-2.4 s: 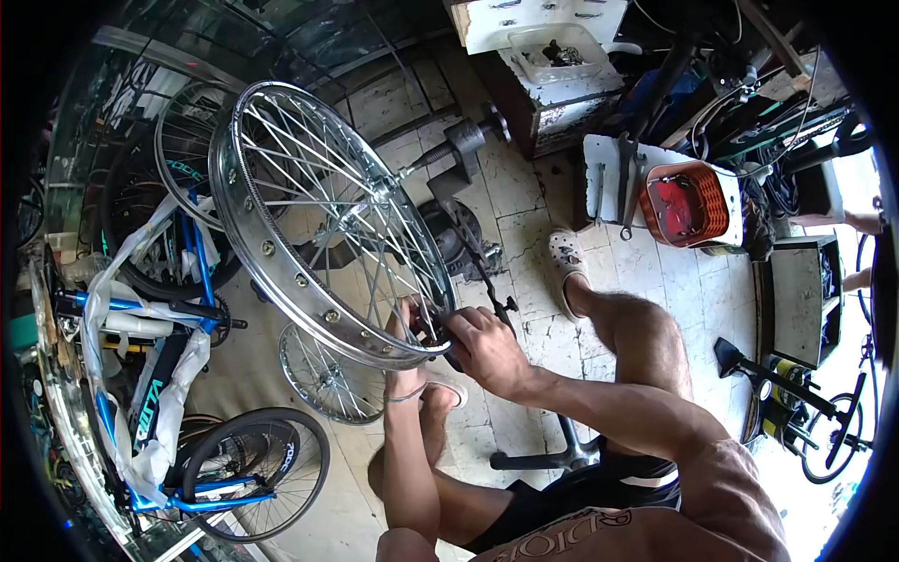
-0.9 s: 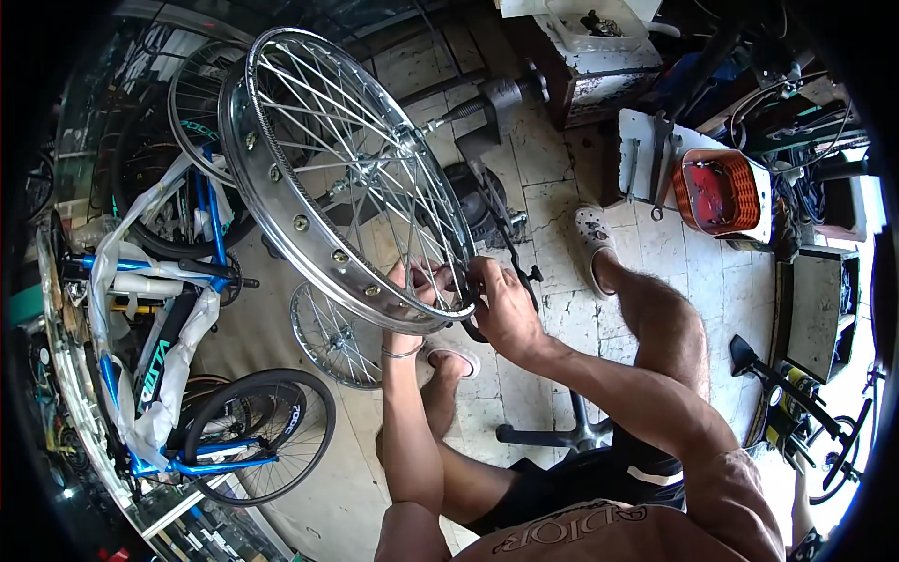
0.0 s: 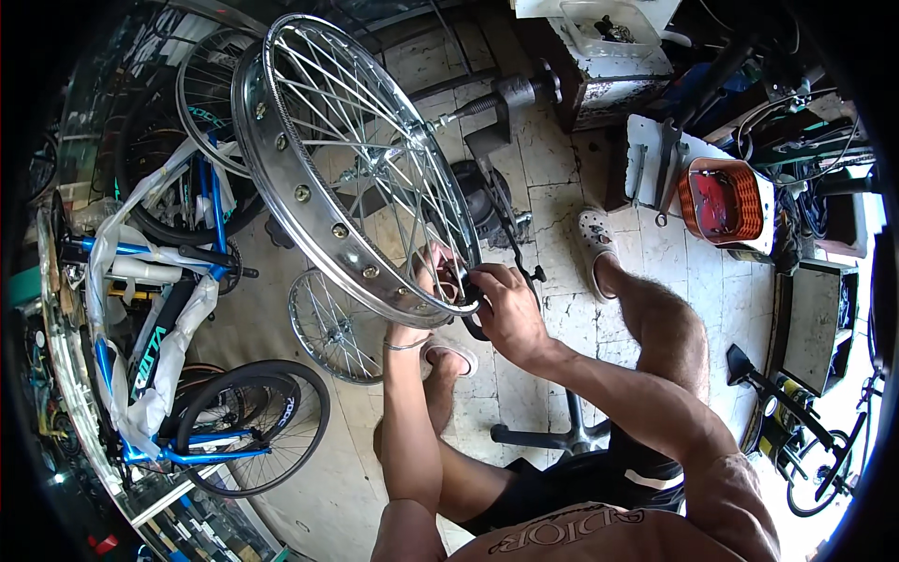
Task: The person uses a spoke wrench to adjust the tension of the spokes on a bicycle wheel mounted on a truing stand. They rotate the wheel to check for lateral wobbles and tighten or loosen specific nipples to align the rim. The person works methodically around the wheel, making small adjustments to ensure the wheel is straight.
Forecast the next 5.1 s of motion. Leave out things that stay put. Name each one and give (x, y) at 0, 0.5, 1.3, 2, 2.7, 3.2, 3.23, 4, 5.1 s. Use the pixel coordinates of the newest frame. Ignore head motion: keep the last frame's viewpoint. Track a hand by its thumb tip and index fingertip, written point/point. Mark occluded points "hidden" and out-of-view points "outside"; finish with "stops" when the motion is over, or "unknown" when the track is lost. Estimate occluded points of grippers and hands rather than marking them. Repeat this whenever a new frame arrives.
chrome spoked wheel with wide rim: (358, 171) (358, 172) (359, 172) (361, 172) (361, 171) (360, 170) (362, 169) (371, 166) (427, 132)
left hand: (429, 246)/(453, 262) (462, 257)/(456, 258) (452, 270)/(442, 274) (449, 285)/(438, 272) (462, 286)/(452, 261) (460, 290)/(451, 265) (459, 289)/(452, 264) (464, 302)/(466, 251) (484, 284)/(483, 242)
right hand: (479, 299)/(471, 274) (480, 302)/(474, 268) (482, 300)/(474, 271) (485, 298)/(481, 273) (484, 303)/(485, 271) (479, 301)/(480, 267) (480, 301)/(480, 268) (487, 302)/(482, 262) (496, 294)/(489, 254)

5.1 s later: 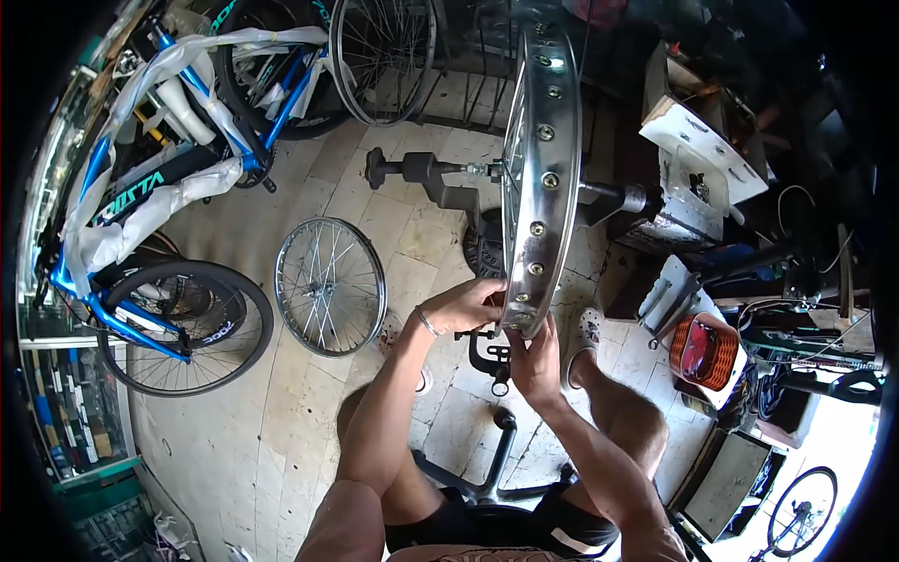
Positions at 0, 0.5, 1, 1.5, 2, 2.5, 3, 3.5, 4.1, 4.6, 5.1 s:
chrome spoked wheel with wide rim: (541, 177) (498, 172) (479, 167) (489, 172) (489, 174) (491, 173) (491, 172) (475, 168) stops
small dark spoke wrench: (499, 298) hidden hidden hidden hidden (491, 299) (500, 302) (482, 304) stops
left hand: (514, 322)/(527, 288) (511, 318)/(509, 294) (475, 299)/(476, 283) (475, 292)/(484, 285) (468, 295)/(468, 278) (482, 313)/(494, 288) (496, 317)/(506, 295) (483, 303)/(481, 289) (475, 297)/(472, 288) (486, 312)/(488, 286) (475, 310)/(476, 288)
right hand: (514, 335)/(528, 300) (506, 337)/(522, 309) (490, 328)/(503, 306) (481, 324)/(494, 298) (483, 330)/(490, 300) (496, 338)/(526, 300) (504, 336)/(513, 299) (501, 329)/(508, 315) stops

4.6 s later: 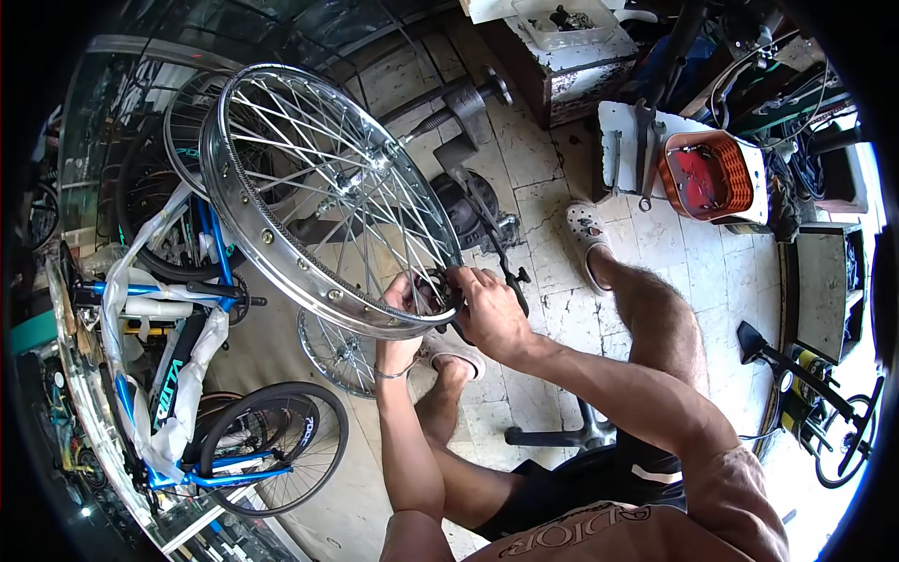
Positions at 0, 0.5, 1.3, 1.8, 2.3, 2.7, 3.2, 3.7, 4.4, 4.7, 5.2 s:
left hand: (438, 300)/(428, 275) (426, 305)/(422, 282) (427, 286)/(427, 271) (440, 269)/(442, 262) (430, 287)/(428, 275) (416, 281)/(425, 272) (422, 269)/(433, 267) (423, 258)/(444, 260) (423, 275)/(423, 268) (431, 266)/(433, 262) (431, 282)/(416, 273)

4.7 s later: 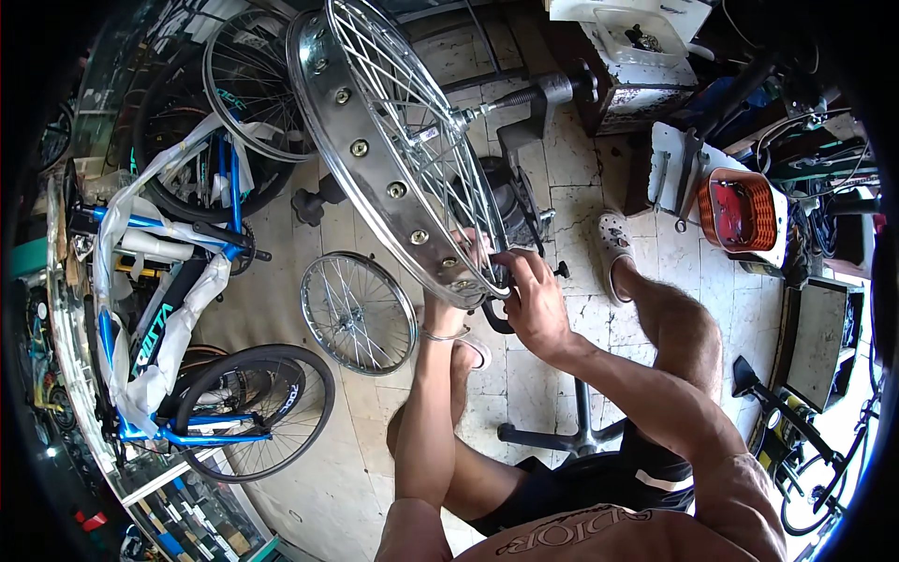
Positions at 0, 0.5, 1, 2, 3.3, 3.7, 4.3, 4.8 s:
small dark spoke wrench: (486, 261) (469, 266) (476, 267) (483, 261) (489, 263) (483, 264) (488, 257) (491, 259)
left hand: (479, 241)/(479, 238) (475, 258)/(458, 246) (468, 270)/(471, 248) (488, 269)/(482, 242) (496, 267)/(488, 257) (480, 275)/(476, 248) (502, 262)/(494, 242) (480, 268)/(478, 247)

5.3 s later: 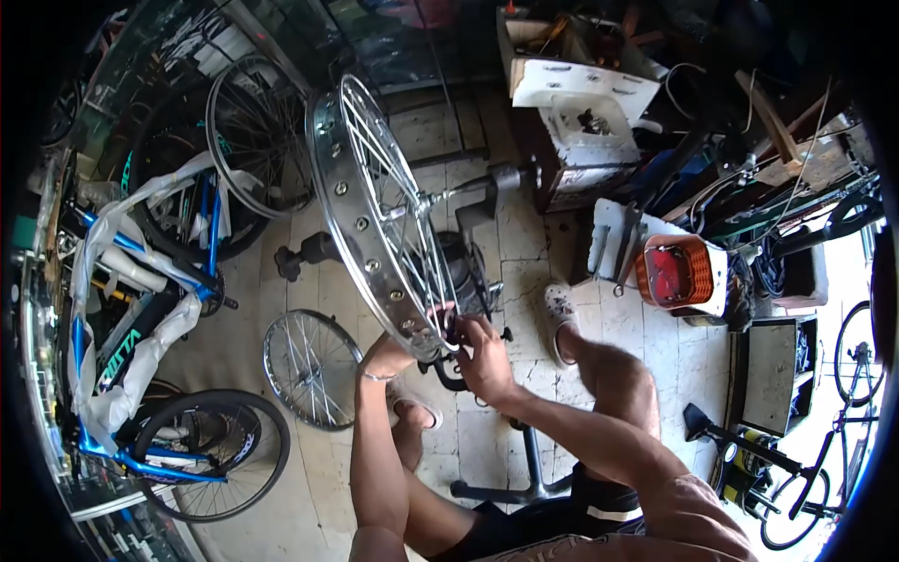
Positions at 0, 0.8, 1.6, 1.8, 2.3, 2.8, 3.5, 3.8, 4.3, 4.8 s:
chrome spoked wheel with wide rim: (382, 218) (362, 224) stops
small dark spoke wrench: (448, 322) (438, 322) (440, 327) (437, 323) (437, 327) (441, 326) (431, 328) (406, 320) (427, 329) (427, 332)
left hand: (448, 334)/(454, 313) (443, 317)/(438, 306) (437, 324)/(438, 318) (441, 317)/(431, 305) (428, 326)/(427, 317) (439, 325)/(441, 320) (430, 321)/(425, 310) (400, 322)/(394, 316) (422, 326)/(423, 317) (426, 335)/(424, 316)

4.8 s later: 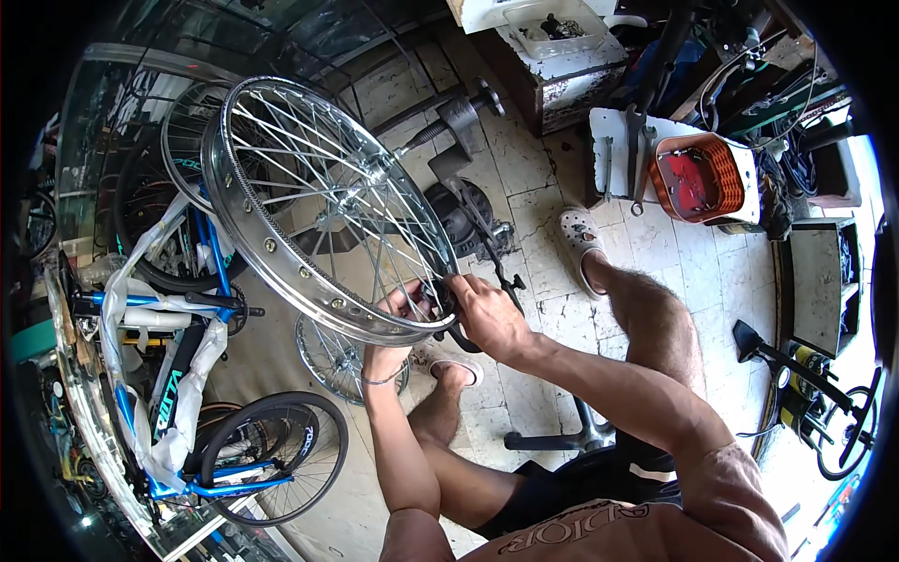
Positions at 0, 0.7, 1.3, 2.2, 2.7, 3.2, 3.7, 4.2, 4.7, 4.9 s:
chrome spoked wheel with wide rim: (334, 208) (335, 206) (334, 206) (334, 209) (332, 209) (333, 206) (336, 206) (337, 205) (352, 195) (353, 195)
small dark spoke wrench: (430, 299) (433, 292) (432, 289) (434, 295) (427, 298) (430, 294) (433, 292) (432, 293) (444, 290) (448, 289)
left hand: (429, 303)/(425, 282) (425, 273)/(433, 273) (437, 285)/(427, 280) (433, 281)/(431, 272) (421, 305)/(416, 281) (432, 289)/(431, 279) (430, 304)/(425, 275) (428, 291)/(424, 282) (443, 289)/(437, 273) (450, 279)/(431, 286)

